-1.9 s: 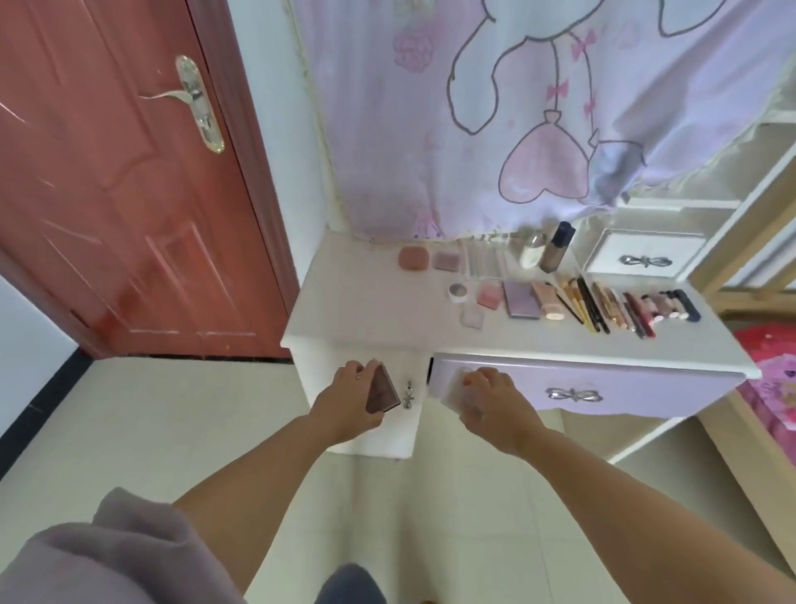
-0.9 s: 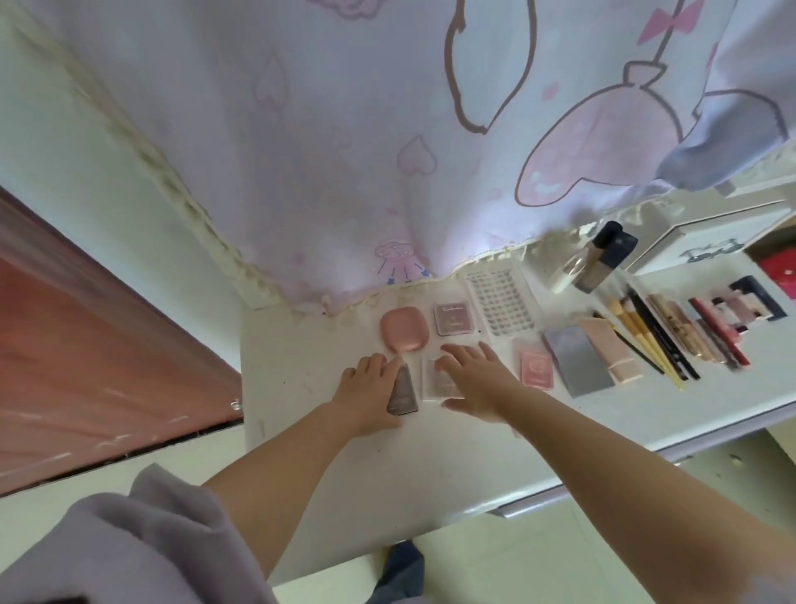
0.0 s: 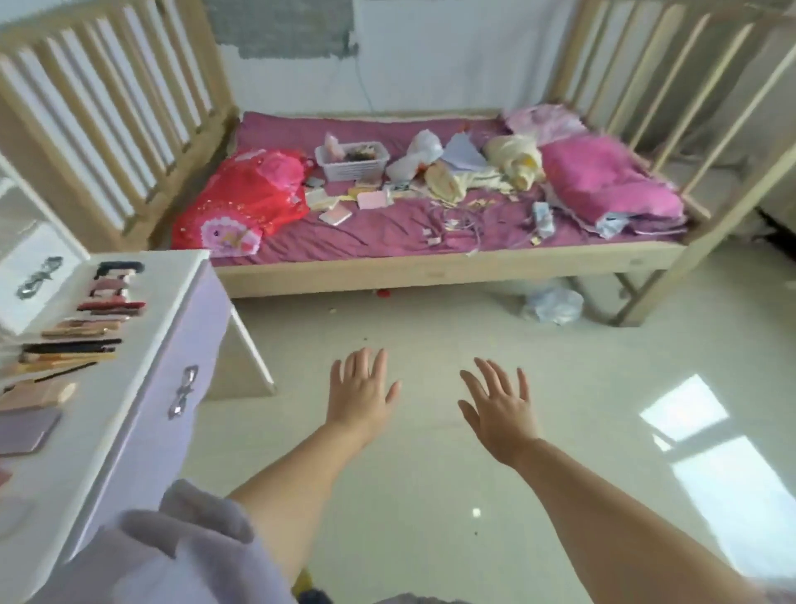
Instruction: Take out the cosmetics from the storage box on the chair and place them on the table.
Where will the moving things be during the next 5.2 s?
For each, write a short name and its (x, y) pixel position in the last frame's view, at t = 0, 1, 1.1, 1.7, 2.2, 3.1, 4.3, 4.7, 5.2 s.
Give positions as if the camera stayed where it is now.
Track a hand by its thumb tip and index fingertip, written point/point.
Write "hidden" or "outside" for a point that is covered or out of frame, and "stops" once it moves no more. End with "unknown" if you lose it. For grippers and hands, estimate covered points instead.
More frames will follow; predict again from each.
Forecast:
left hand: (397, 377)/(382, 345) outside outside outside outside outside outside outside outside
right hand: (462, 402)/(464, 374) outside outside outside outside outside outside outside outside

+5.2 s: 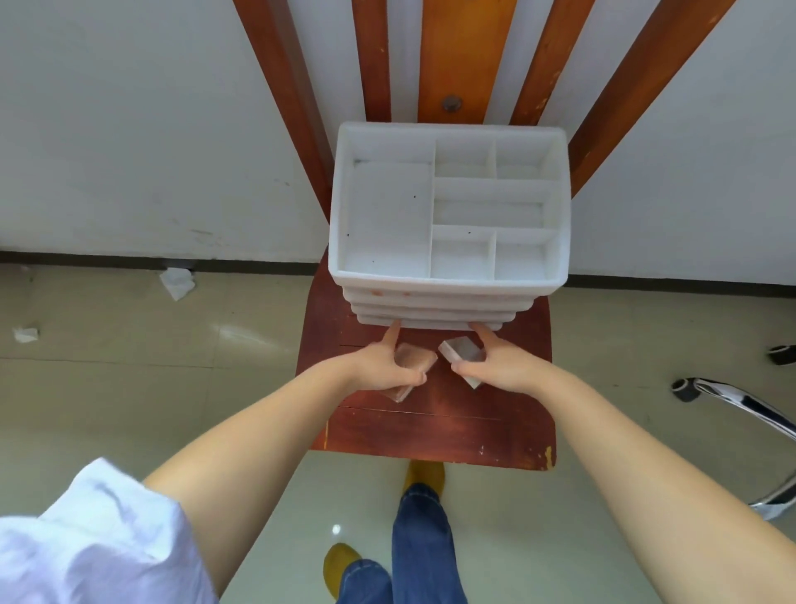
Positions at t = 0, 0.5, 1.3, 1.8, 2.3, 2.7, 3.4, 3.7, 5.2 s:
tan four-pan makeup palette: (412, 367) (353, 414) outside hidden hidden hidden hidden hidden hidden
silver-white square powder compact: (461, 357) (417, 406) outside hidden hidden hidden hidden hidden hidden
clear plastic storage box drawer: (429, 324) (427, 345) hidden hidden hidden hidden hidden hidden hidden
left hand: (424, 377)/(399, 315) (361, 447)/(333, 368) unknown
right hand: (450, 364)/(461, 323) (415, 439)/(421, 376) outside unknown

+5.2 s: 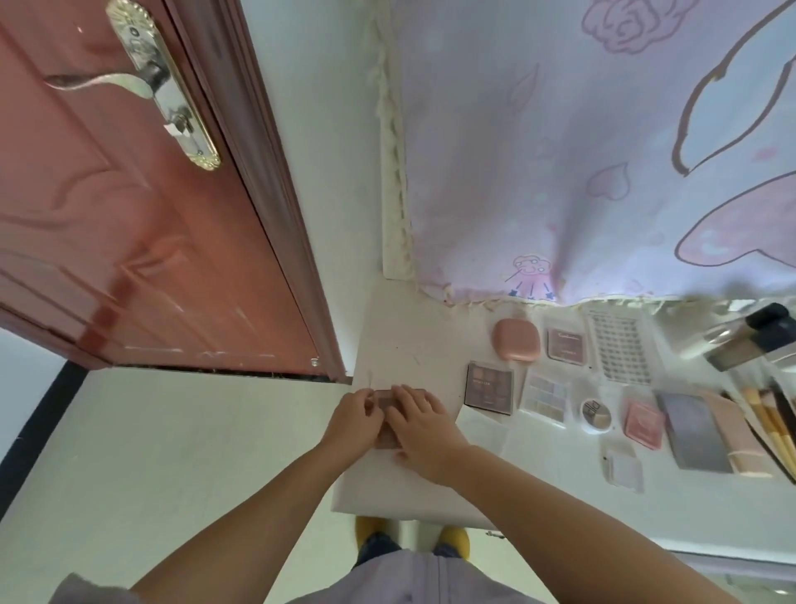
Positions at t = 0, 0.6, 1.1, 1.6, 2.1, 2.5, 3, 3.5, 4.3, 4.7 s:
tan four-pan makeup palette: (387, 417) (407, 363) (416, 354) (403, 341) (391, 323) (387, 320) stops
silver-white square powder compact: (483, 433) (483, 433) (483, 433) (483, 433) (483, 433) (483, 433) (467, 439) (458, 368) stops
left hand: (376, 403)/(374, 385) (391, 328)/(434, 345) (408, 313)/(453, 342) (387, 324)/(403, 321) (364, 317)/(379, 320) (362, 315)/(366, 304) (441, 420)/(465, 418) (456, 342)/(490, 368) (451, 325)/(482, 335) (446, 330)/(477, 343)
right hand: (394, 445)/(385, 402) (393, 396)/(400, 336) (429, 302)/(418, 302) (430, 299)/(425, 303) (409, 285)/(409, 294) (421, 291)/(422, 287) (465, 471)/(472, 439) (448, 396)/(461, 368) (438, 372)/(462, 345) (439, 373)/(458, 350)

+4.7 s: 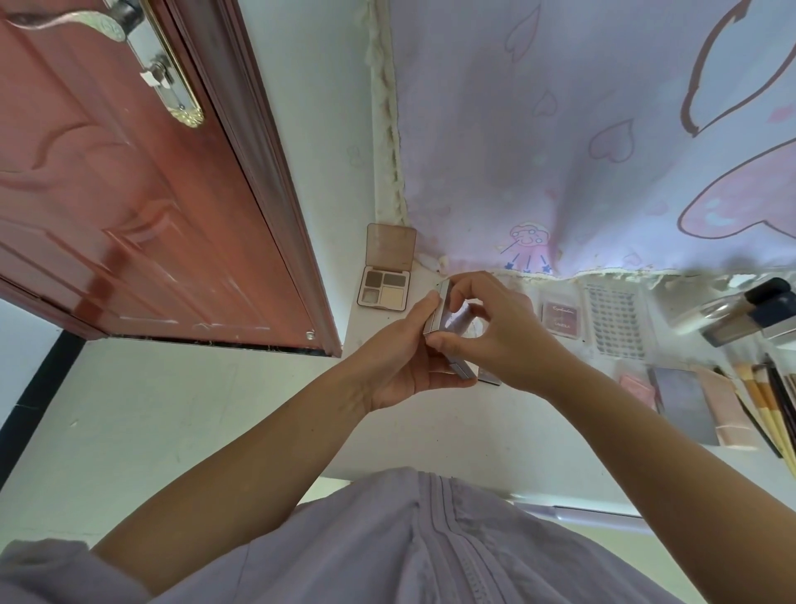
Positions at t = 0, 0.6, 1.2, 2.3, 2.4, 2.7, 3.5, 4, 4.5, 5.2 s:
black nine-pan eyeshadow palette: (489, 377) (489, 377) (489, 377) (489, 377) (489, 377) (489, 377) (462, 356) (477, 363) (429, 391) (360, 400)
silver-white square powder compact: (449, 326) (425, 336) (416, 337) (382, 344) (379, 340) (371, 338) stops
left hand: (439, 293)/(472, 309) (412, 307)/(462, 327) (420, 336)/(429, 325) (354, 354)/(381, 345) (358, 347)/(378, 340) (346, 342)/(354, 350) (444, 338)/(458, 353) (451, 337)/(497, 349) (407, 372)/(455, 384) (329, 388)/(339, 395)
right hand: (429, 334)/(450, 312) (480, 283)/(449, 277) (439, 267)/(431, 279) (401, 305)/(399, 310) (396, 304)/(393, 307) (392, 302)/(390, 303) (468, 378)/(470, 343) (483, 371)/(479, 341) (462, 349)/(454, 349) (383, 360)/(381, 363)

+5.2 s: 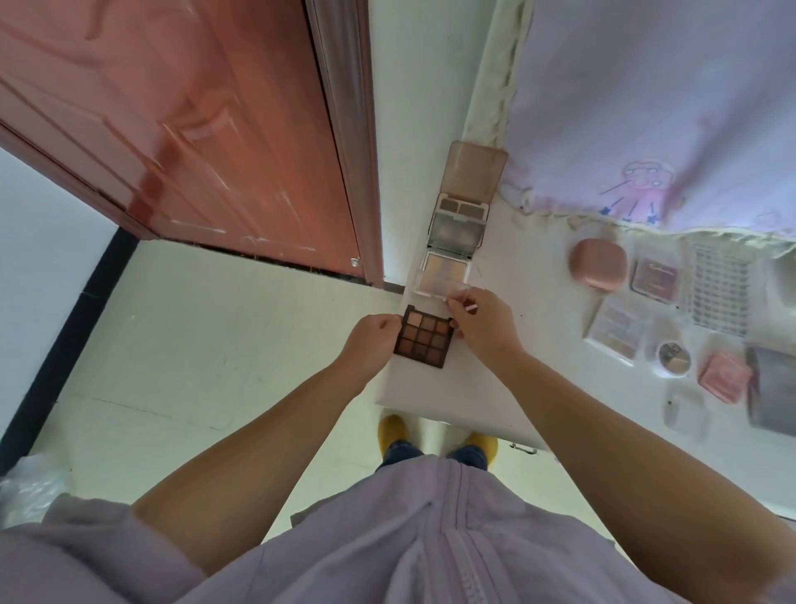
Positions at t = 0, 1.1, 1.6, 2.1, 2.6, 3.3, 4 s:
clear pastel eyeshadow palette: (618, 329) (618, 329) (618, 329) (618, 329) (618, 329) (618, 329) (587, 313)
rounded pink powder compact: (598, 264) (584, 268) (598, 254) (595, 273) (545, 239) (515, 224) (515, 224)
left hand: (393, 321)/(404, 330) (576, 255)/(589, 257) (580, 220)/(620, 245) (587, 237)/(635, 274) (525, 249)/(540, 250) (537, 253)/(545, 252) (580, 286)/(608, 314)
right hand: (453, 300)/(448, 303) (587, 284)/(581, 248) (589, 277)/(602, 228) (655, 207)/(635, 219) (576, 204)/(568, 202) (580, 228)/(573, 224) (583, 332)/(594, 295)

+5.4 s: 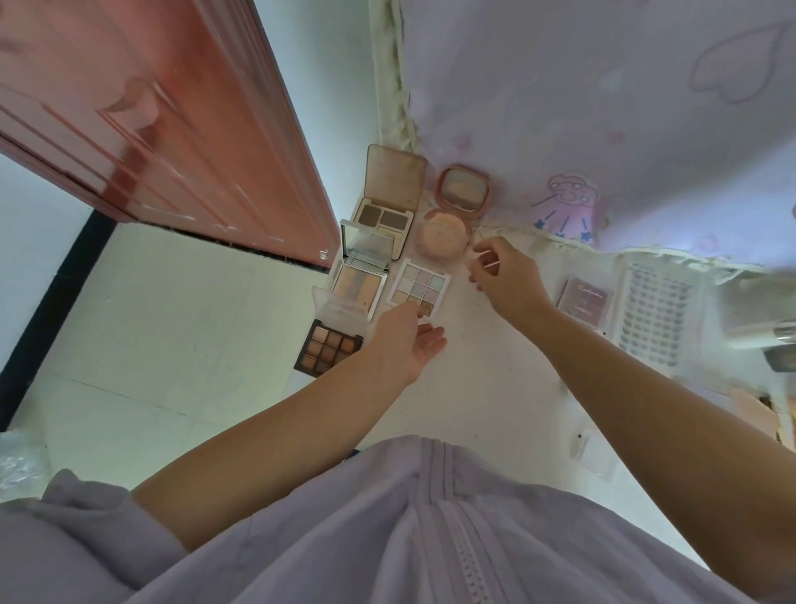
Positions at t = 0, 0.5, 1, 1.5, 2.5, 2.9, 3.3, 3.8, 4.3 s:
small mauve four-pan eyeshadow palette: (583, 301) (583, 301) (555, 304) (439, 377) (374, 379) (374, 379) (374, 379) hidden hidden
small round concealer pot: (590, 391) (590, 391) (590, 391) (590, 391) (590, 391) (577, 392) (538, 368) (513, 309) (515, 251)
round clear concealer lid with lettering: (591, 390) (591, 390) (591, 390) (591, 390) (591, 390) (581, 389) (546, 365) (595, 288) (548, 232)
left hand: (423, 317)/(428, 317) (561, 288)/(577, 292) (529, 280)/(561, 301) (425, 346)/(465, 364) (410, 406)/(427, 414) (556, 403)/(568, 385) (558, 385)/(549, 357) (529, 319)/(518, 312) (516, 264)/(496, 246)
right hand: (470, 259)/(471, 252) (578, 321)/(586, 287) (544, 324)/(552, 294) (455, 371)/(454, 360) (467, 343)/(462, 335) (560, 388)/(589, 371) (535, 344)/(541, 382) (583, 295)/(582, 272) (533, 245)/(545, 225)

